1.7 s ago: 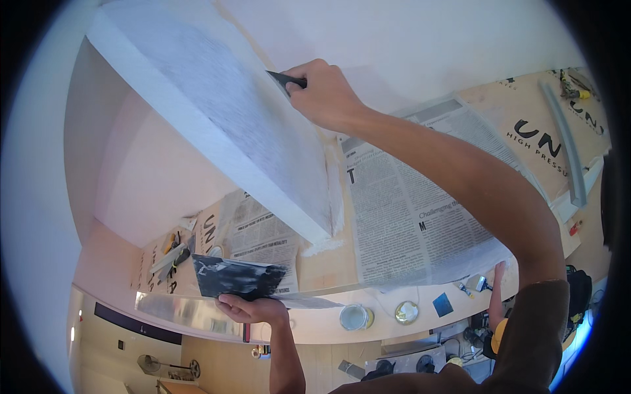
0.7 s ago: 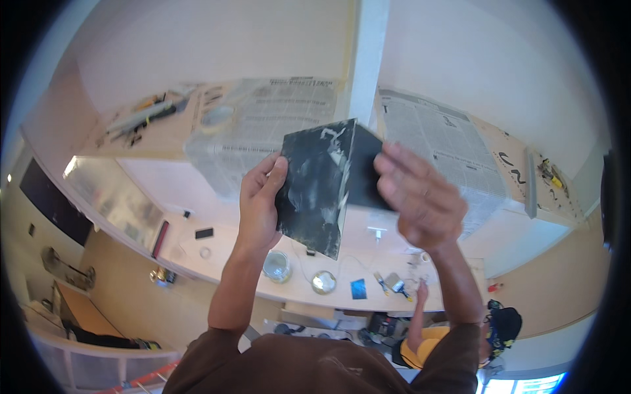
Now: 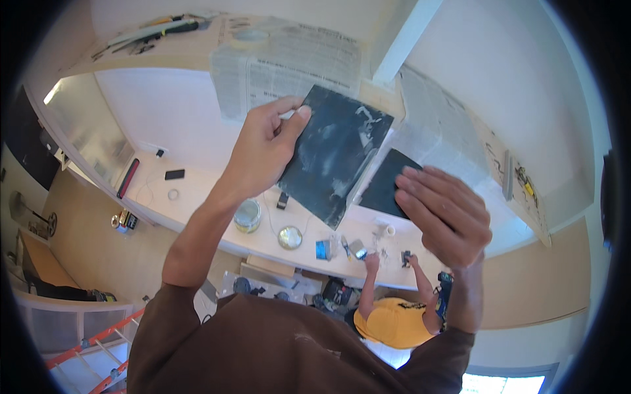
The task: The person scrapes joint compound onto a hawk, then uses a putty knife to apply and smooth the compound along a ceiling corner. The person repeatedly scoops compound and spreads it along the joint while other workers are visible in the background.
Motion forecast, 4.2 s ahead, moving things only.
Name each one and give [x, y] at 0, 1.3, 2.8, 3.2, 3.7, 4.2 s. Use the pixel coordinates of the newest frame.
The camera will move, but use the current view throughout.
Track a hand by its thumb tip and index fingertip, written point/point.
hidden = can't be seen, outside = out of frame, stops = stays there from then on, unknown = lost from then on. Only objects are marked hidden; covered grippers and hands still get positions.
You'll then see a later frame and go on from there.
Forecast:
large dark square metal plate (hawk): [333, 153] [290, 50] [267, 54] [279, 53] [269, 54] [280, 49]
small black putty scraper: [387, 184] [429, 60] [391, 44] [391, 45] [390, 46] [393, 53]
left hand: [308, 111]/[314, 111] [274, 35]/[269, 35] [265, 37]/[248, 38] [273, 35]/[267, 44] [266, 38]/[250, 41] [272, 36]/[262, 38]
right hand: [410, 207]/[407, 189] [434, 64]/[433, 62] [393, 50]/[391, 47] [395, 51]/[391, 47] [393, 55]/[389, 49] [397, 65]/[390, 55]

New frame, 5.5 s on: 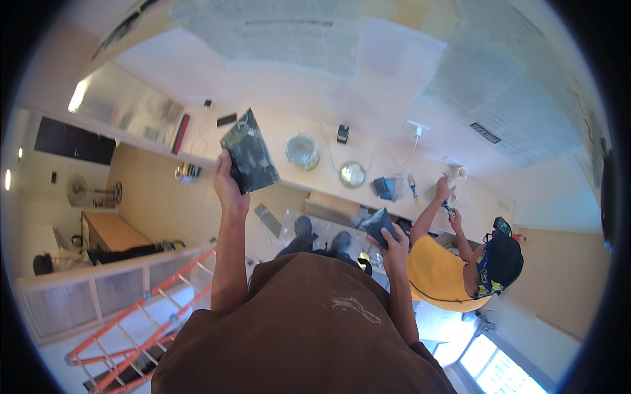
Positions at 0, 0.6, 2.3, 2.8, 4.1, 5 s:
large dark square metal plate (hawk): [249, 153] [256, 237] [283, 159] [282, 158] [284, 153] [278, 151]
small black putty scraper: [378, 227] [314, 195] hidden hidden hidden hidden
wooden stir stick: hidden hidden [308, 155] [304, 152] [304, 149] [308, 141]
left hand: [223, 151]/[235, 148] [245, 216]/[260, 210] [280, 163]/[284, 159] [280, 162]/[284, 158] [281, 156]/[285, 153] [269, 151]/[274, 149]
right hand: [384, 229]/[381, 221] [320, 196]/[322, 192] [313, 158]/[310, 156] [312, 154]/[305, 154] [308, 151]/[308, 149] [314, 138]/[314, 139]

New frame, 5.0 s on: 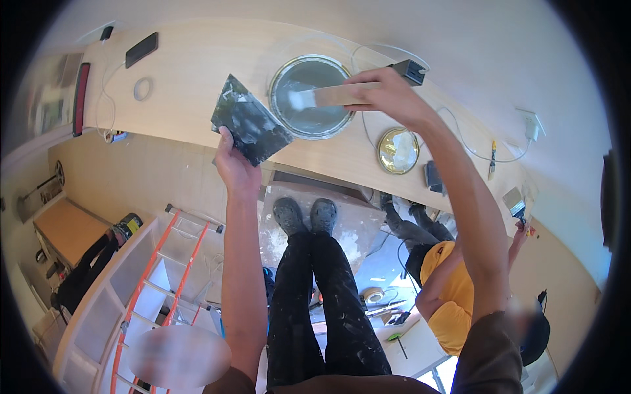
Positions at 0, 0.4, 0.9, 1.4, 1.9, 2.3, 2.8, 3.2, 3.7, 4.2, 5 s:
large dark square metal plate (hawk): [248, 121] [260, 109] [293, 104] [297, 103] [290, 106] [294, 106] [260, 100] [239, 111] [287, 225] [329, 264] [445, 275]
small black putty scraper: hidden [218, 91] [251, 78] [248, 87] [248, 90] [256, 86] [225, 70] [257, 93] [319, 144] [365, 176] [454, 324]
wooden stir stick: [333, 96] [373, 94] [365, 102] [366, 113] [374, 128] [420, 108] [337, 96] [326, 93] [348, 104] [387, 126] hidden
left hand: [224, 127]/[237, 115] [239, 100]/[252, 118] [256, 84]/[278, 91] [258, 85]/[278, 91] [254, 92]/[274, 95] [259, 93]/[278, 96] [225, 84]/[246, 87] [214, 87]/[238, 86] [267, 164]/[281, 174] [321, 205]/[333, 220] [482, 233]/[468, 238]
right hand: [355, 92]/[347, 90] [408, 94]/[396, 87] [417, 143]/[405, 107] [429, 168]/[401, 153] [447, 178]/[412, 165] [476, 176]/[475, 134] [362, 102]/[361, 89] [328, 85]/[329, 76] [358, 81]/[315, 122] [388, 196]/[362, 195] [469, 314]/[463, 302]

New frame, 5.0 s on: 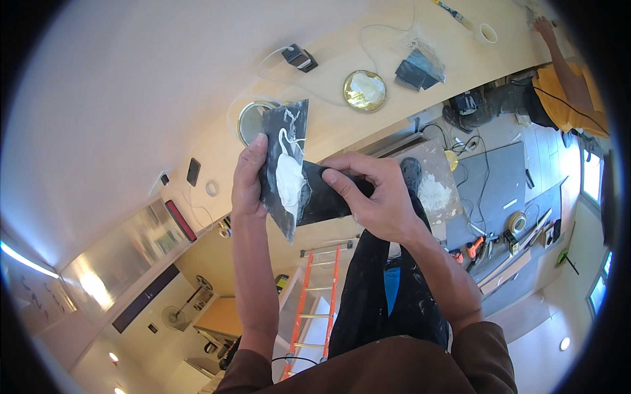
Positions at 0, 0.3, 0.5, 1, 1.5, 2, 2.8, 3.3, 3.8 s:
large dark square metal plate (hawk): [284, 167] [306, 151] [319, 146] [359, 267] hidden hidden hidden hidden [474, 370]
small black putty scraper: [330, 193] [371, 186] [397, 186] [549, 267] hidden hidden hidden hidden hidden
left hand: [255, 138]/[280, 137] [277, 120]/[299, 122] [284, 116]/[302, 124] [299, 200]/[335, 218] unknown
right hand: [330, 176]/[327, 170] [376, 165]/[371, 161] [401, 166]/[397, 158] [578, 238]/[583, 199] unknown

